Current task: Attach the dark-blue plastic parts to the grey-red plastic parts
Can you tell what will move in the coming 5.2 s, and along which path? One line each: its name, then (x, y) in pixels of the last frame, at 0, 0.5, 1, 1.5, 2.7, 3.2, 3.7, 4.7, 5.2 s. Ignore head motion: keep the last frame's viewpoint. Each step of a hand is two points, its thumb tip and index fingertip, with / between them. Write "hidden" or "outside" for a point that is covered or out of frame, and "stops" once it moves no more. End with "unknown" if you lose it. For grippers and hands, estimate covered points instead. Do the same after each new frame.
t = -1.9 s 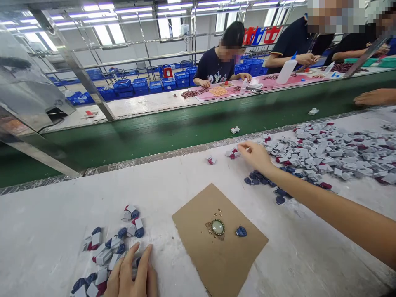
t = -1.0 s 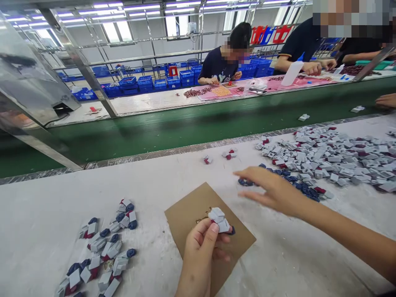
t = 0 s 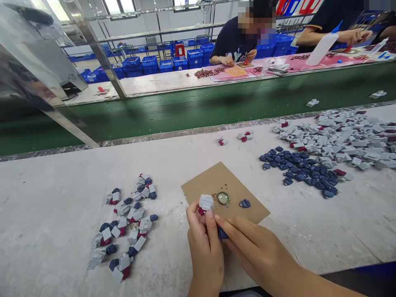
grey-red plastic part: (206, 204) (202, 202) (198, 204) (211, 211) (207, 210) (182, 220) (166, 227) stops
grey-red plastic part: (312, 103) (312, 103) (312, 103) (312, 103) (312, 103) (312, 103) (243, 116) (215, 194) (198, 211)
dark-blue plastic part: (222, 233) (228, 206) (221, 201) (228, 200) (212, 211) (186, 216) (161, 220) stops
dark-blue plastic part: hidden hidden hidden hidden hidden hidden hidden (260, 161) (241, 178)
left hand: (208, 209)/(204, 205) (206, 205)/(205, 202) (202, 207)/(202, 205) (218, 214)/(215, 210) (213, 215)/(207, 208) unknown
right hand: (228, 236)/(212, 217) (232, 212)/(219, 202) (225, 200)/(216, 198) (228, 198)/(222, 194) (215, 207)/(209, 212) (252, 117)/(250, 117) (247, 124)/(238, 123) (265, 167)/(255, 167) (232, 197)/(219, 193)

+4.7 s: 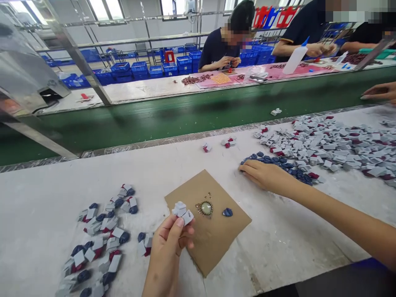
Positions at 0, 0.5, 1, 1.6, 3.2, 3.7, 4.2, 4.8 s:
grey-red plastic part: (183, 214) (171, 231) (166, 233) (180, 238) (209, 244) (156, 245) hidden hidden
grey-red plastic part: (276, 111) (276, 111) (276, 111) (276, 111) (276, 111) (276, 111) (276, 111) (205, 123)
dark-blue plastic part: (242, 167) (224, 186) (202, 209) (197, 223) (221, 254) (153, 235) hidden hidden
dark-blue plastic part: hidden hidden hidden hidden hidden (243, 163) (241, 160) (231, 185)
left hand: (187, 214)/(189, 216) (179, 228)/(185, 227) (178, 230)/(184, 228) (195, 239)/(194, 229) (217, 246)/(217, 222) (151, 251)/(148, 224) (172, 208)/(174, 182) (207, 124)/(204, 123)
right hand: (246, 174)/(238, 174) (212, 208)/(200, 204) (206, 210)/(210, 215) (199, 222)/(199, 223) (193, 191)/(187, 243) (248, 172)/(247, 163) (239, 160)/(243, 164) (248, 176)/(242, 182)

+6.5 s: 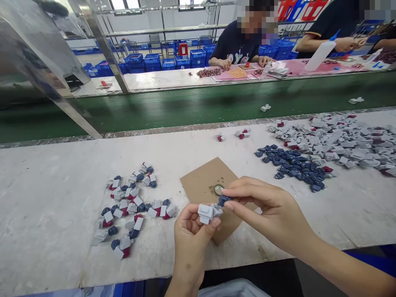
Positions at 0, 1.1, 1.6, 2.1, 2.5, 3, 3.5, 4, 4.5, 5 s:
grey-red plastic part: (209, 213) (263, 266) hidden hidden hidden hidden hidden (168, 208) stops
grey-red plastic part: (265, 107) (265, 107) (265, 107) (265, 107) (250, 90) (314, 94) (216, 209) (199, 210) (213, 212) (220, 220)
dark-blue plastic part: (223, 200) hidden hidden hidden hidden hidden hidden (176, 204) stops
dark-blue plastic part: hidden hidden (270, 154) (258, 151) (264, 146) (261, 151) (226, 185) (216, 188) (229, 195) (230, 211)
left hand: (223, 215)/(212, 210) (251, 267)/(260, 263) unknown
right hand: (228, 202)/(219, 197) (249, 206)/(228, 237) (271, 159)/(267, 156) (259, 151)/(256, 153) (266, 149)/(256, 144) (260, 155)/(258, 152) (229, 186)/(224, 186) (223, 191)/(218, 195) (232, 198)/(223, 193) (235, 213)/(226, 214)

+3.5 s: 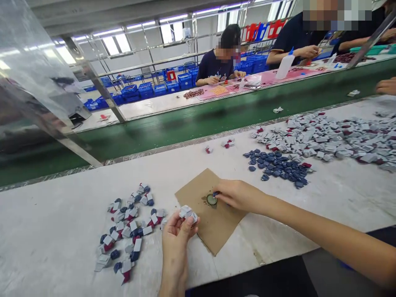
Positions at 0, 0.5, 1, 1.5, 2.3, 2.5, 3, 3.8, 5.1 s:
grey-red plastic part: (187, 214) (185, 218) (196, 219) (200, 225) (211, 219) (203, 217) hidden hidden hidden
grey-red plastic part: (278, 110) (278, 110) (278, 110) (278, 110) (278, 110) (278, 110) (278, 110) (229, 122) (186, 214)
dark-blue plastic part: (215, 195) (209, 198) (210, 203) (209, 216) (217, 216) (204, 213) hidden hidden hidden
dark-blue plastic part: hidden hidden hidden hidden (265, 176) (265, 176) (259, 176) (265, 176) (205, 196)
left hand: (193, 215)/(188, 211) (193, 219)/(189, 215) (205, 221)/(198, 215) (211, 225)/(203, 221) (221, 224)/(212, 221) (198, 224)/(198, 214) unknown
right hand: (218, 195)/(214, 196) (214, 200)/(212, 205) (212, 205)/(207, 202) (213, 218)/(207, 219) (216, 217)/(218, 222) (228, 204)/(224, 205) (266, 174)/(263, 175) (262, 177)/(257, 180) (205, 196)/(207, 197)

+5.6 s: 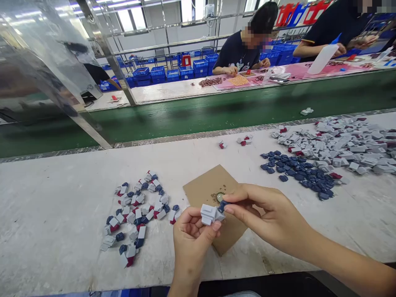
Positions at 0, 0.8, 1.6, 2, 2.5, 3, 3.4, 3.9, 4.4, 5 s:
grey-red plastic part: (211, 214) (216, 206) hidden hidden hidden hidden hidden hidden hidden hidden
grey-red plastic part: (222, 145) (222, 145) (222, 145) (222, 145) (224, 140) (208, 178) (198, 198) (208, 203) (216, 211) (210, 206)
dark-blue plastic part: (283, 177) (283, 177) (286, 177) (275, 181) (259, 187) (237, 195) (220, 198) (233, 190) (230, 198) (219, 197)
left hand: (222, 218)/(212, 216) (221, 212)/(214, 210) (167, 209)/(162, 194) (191, 192)/(187, 181) (231, 144)/(228, 137) (204, 170)/(214, 171) (192, 194)/(193, 190) (213, 206)/(209, 198) (225, 216)/(219, 206) (218, 209)/(215, 203)
right hand: (228, 207)/(223, 205) (227, 207)/(224, 210) (282, 179)/(283, 175) (285, 181)/(276, 178) (282, 183)/(275, 177) (240, 200)/(229, 195) (224, 198)/(217, 199) (236, 189)/(231, 184) (234, 200)/(228, 199) (223, 200)/(216, 204)

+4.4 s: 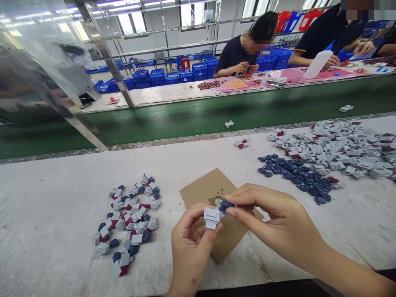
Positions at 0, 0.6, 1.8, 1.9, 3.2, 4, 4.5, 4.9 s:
grey-red plastic part: (212, 217) (207, 211) hidden hidden hidden hidden hidden hidden
grey-red plastic part: (230, 124) (230, 124) (208, 120) (207, 126) (190, 217) (181, 212) (206, 223) (211, 228)
dark-blue plastic part: (226, 205) (215, 203) hidden hidden hidden hidden hidden hidden
dark-blue plastic part: hidden hidden (304, 186) (283, 189) (224, 198) (217, 203) (225, 215) (224, 223)
left hand: (221, 223)/(215, 212) (215, 215)/(212, 208) (206, 125)/(203, 126) (194, 140)/(194, 146) (200, 215)/(197, 204) (198, 216)/(191, 210) (223, 228)/(214, 223) (229, 234)/(218, 232)
right hand: (231, 207)/(224, 205) (219, 206)/(213, 210) (299, 189)/(299, 187) (283, 193)/(278, 191) (228, 201)/(220, 198) (223, 201)/(223, 208) (226, 212)/(222, 213) (228, 223)/(223, 224)

